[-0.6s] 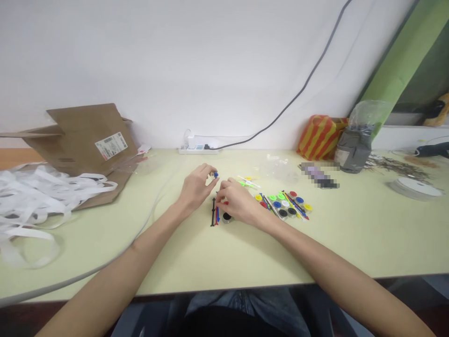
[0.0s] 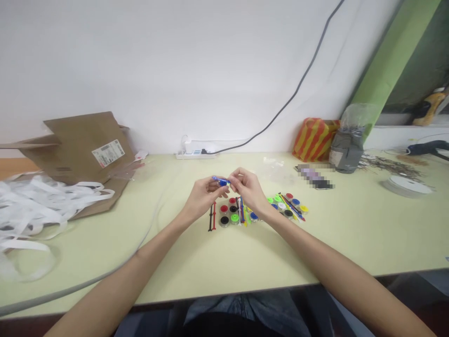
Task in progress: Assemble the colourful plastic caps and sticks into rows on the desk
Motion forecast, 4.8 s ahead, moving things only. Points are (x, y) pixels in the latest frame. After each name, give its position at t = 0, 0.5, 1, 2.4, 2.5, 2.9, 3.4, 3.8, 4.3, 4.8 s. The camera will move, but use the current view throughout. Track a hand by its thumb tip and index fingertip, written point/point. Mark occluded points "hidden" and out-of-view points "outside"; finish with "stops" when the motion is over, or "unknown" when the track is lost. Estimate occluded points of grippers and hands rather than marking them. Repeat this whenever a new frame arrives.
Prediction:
blue plastic cap: (223, 183) (227, 187) (235, 188) hidden hidden hidden (233, 190) (233, 190) (233, 190) hidden
blue plastic stick: (222, 179) (224, 182) (224, 182) (231, 188) (231, 187) (229, 187) (229, 187) (229, 187) (229, 187) hidden
red plastic cap: (224, 209) (224, 209) (224, 209) (224, 209) (224, 209) (223, 207) (221, 196) (220, 188) (217, 176) (225, 186)
red plastic stick: (214, 216) (214, 216) (214, 216) (214, 216) (214, 216) (214, 216) (214, 216) (213, 218) (226, 179) (222, 183)
left hand: (231, 188)/(230, 184) (233, 192)/(233, 191) (228, 183)/(229, 184) (208, 185)/(218, 186) (205, 186)/(214, 191) (202, 188)/(208, 193) (213, 172)/(213, 178) (212, 172)/(213, 175) (223, 180)/(221, 177) (231, 190)/(231, 189)
right hand: (229, 176)/(232, 182) (227, 179)/(234, 181) (231, 174)/(234, 181) (232, 189)/(234, 190) (233, 187)/(233, 185) (220, 205)/(221, 206) (218, 192)/(216, 192) (214, 213)/(214, 215) (230, 176)/(233, 180) (227, 181)/(233, 183)

